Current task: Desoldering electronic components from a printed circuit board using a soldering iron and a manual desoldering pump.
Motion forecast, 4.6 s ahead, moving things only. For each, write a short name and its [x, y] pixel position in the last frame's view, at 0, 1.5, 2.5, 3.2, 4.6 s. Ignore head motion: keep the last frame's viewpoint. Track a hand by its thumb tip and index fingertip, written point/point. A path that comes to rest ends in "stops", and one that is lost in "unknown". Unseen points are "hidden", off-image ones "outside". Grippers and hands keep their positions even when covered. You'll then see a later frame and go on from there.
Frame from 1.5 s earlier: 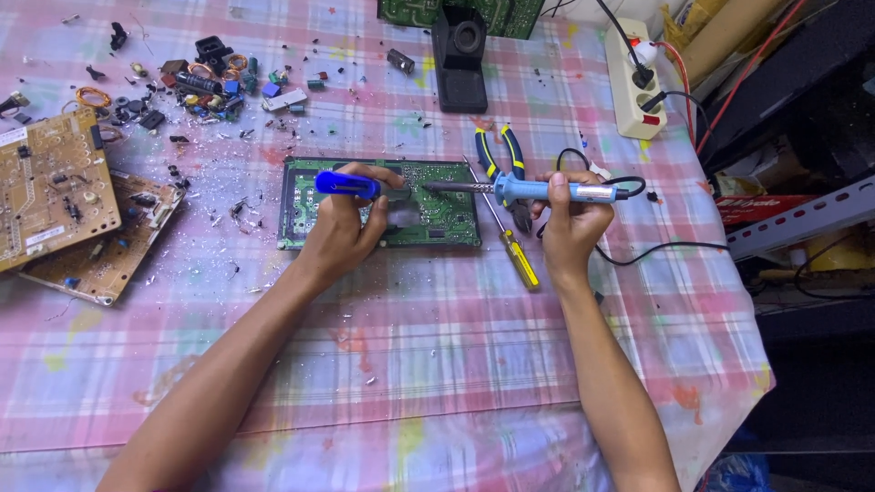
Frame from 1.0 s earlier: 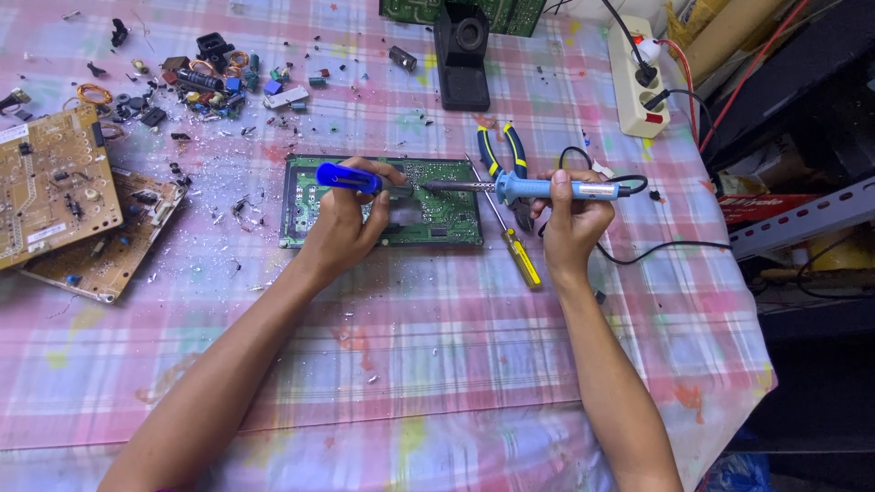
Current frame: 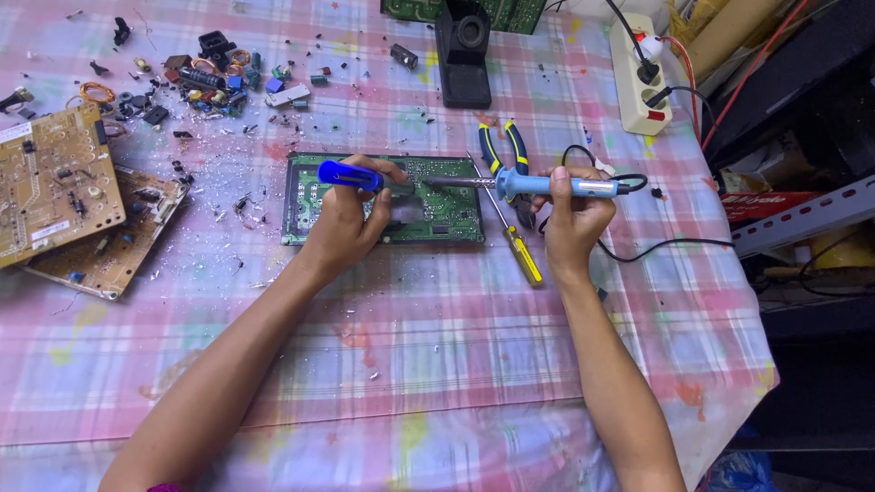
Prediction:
light blue soldering iron: [529, 184] [498, 111] [488, 103] [541, 173] [531, 178]
blue and silver desoldering pump: [365, 179] [365, 177] [372, 183] [372, 179] [348, 166]
green circuit board with square cutout: [386, 200] [386, 200] [386, 200] [386, 200] [393, 232]
right hand: [559, 165]/[550, 176] [478, 101]/[487, 107] [478, 83]/[484, 89] [571, 150]/[560, 164] [555, 158]/[545, 167]

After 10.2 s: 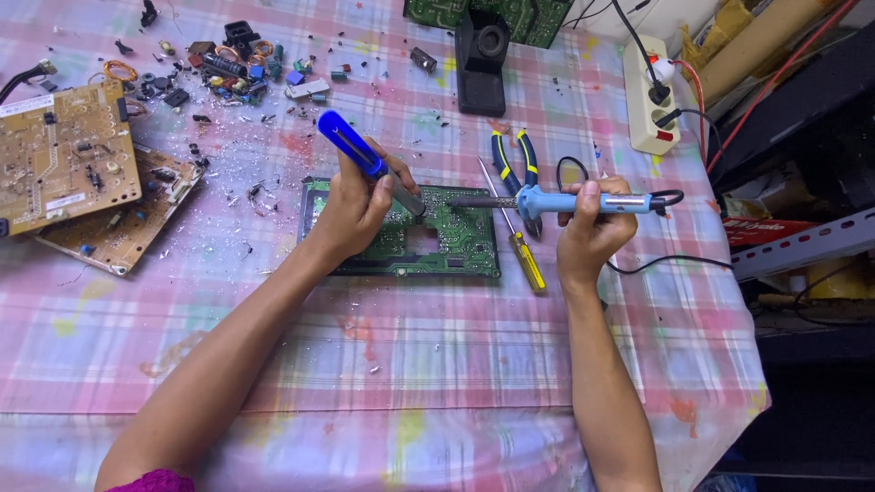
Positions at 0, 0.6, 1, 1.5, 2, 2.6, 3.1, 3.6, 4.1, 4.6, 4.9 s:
blue and silver desoldering pump: [370, 164] [370, 164] [375, 167] [385, 176] [384, 173] [383, 174] [383, 173] [383, 174] [375, 175] stops
left hand: [391, 178]/[387, 156] [391, 178]/[387, 156] [397, 181]/[393, 159] [404, 190]/[400, 169] [404, 187]/[399, 167] [404, 186]/[400, 166] [404, 186]/[400, 165] [405, 188]/[400, 168] [397, 188]/[388, 168] stops
right hand: [595, 180]/[576, 195] [599, 174]/[577, 191] [596, 171]/[578, 184] [589, 164]/[573, 179] [590, 165]/[577, 177] [592, 166]/[577, 180] [595, 169]/[578, 182] [595, 168]/[577, 181] [593, 168]/[578, 181] [578, 167]/[565, 181] [580, 167]/[566, 180]

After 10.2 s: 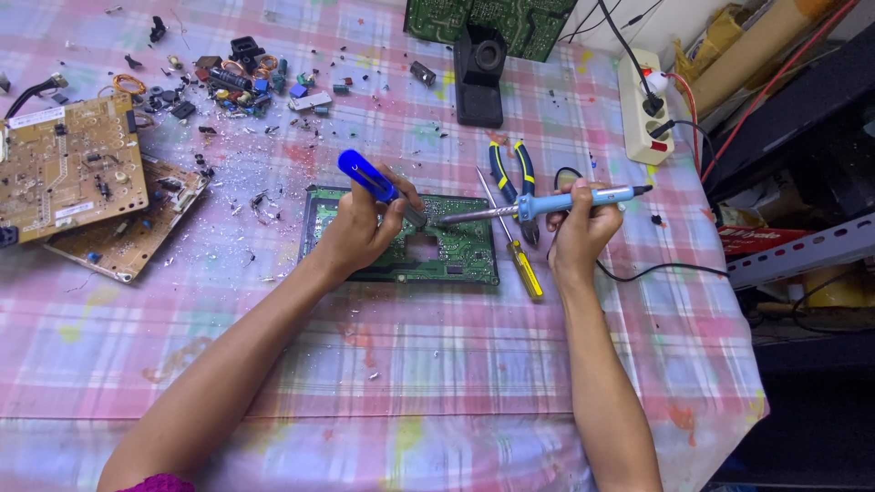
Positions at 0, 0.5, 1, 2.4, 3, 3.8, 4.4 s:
blue and silver desoldering pump: [381, 187] [381, 187] [380, 187] [386, 200] [391, 201] stops

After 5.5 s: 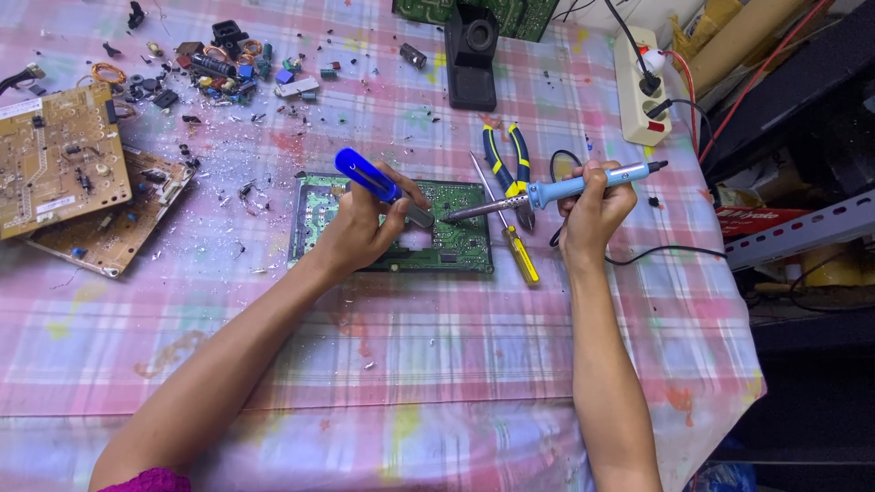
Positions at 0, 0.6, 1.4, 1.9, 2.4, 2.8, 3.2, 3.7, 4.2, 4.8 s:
light blue soldering iron: [555, 190] [553, 190] [551, 189] [560, 189] [559, 190] [559, 192] [563, 192] [564, 190] [581, 181] [561, 182]
right hand: [592, 160]/[579, 175] [591, 160]/[576, 176] [588, 156]/[573, 173] [599, 155]/[583, 174] [597, 156]/[581, 174] [597, 157]/[582, 177] [602, 156]/[584, 177] [605, 156]/[585, 175] [626, 156]/[604, 171] [601, 154]/[583, 168]

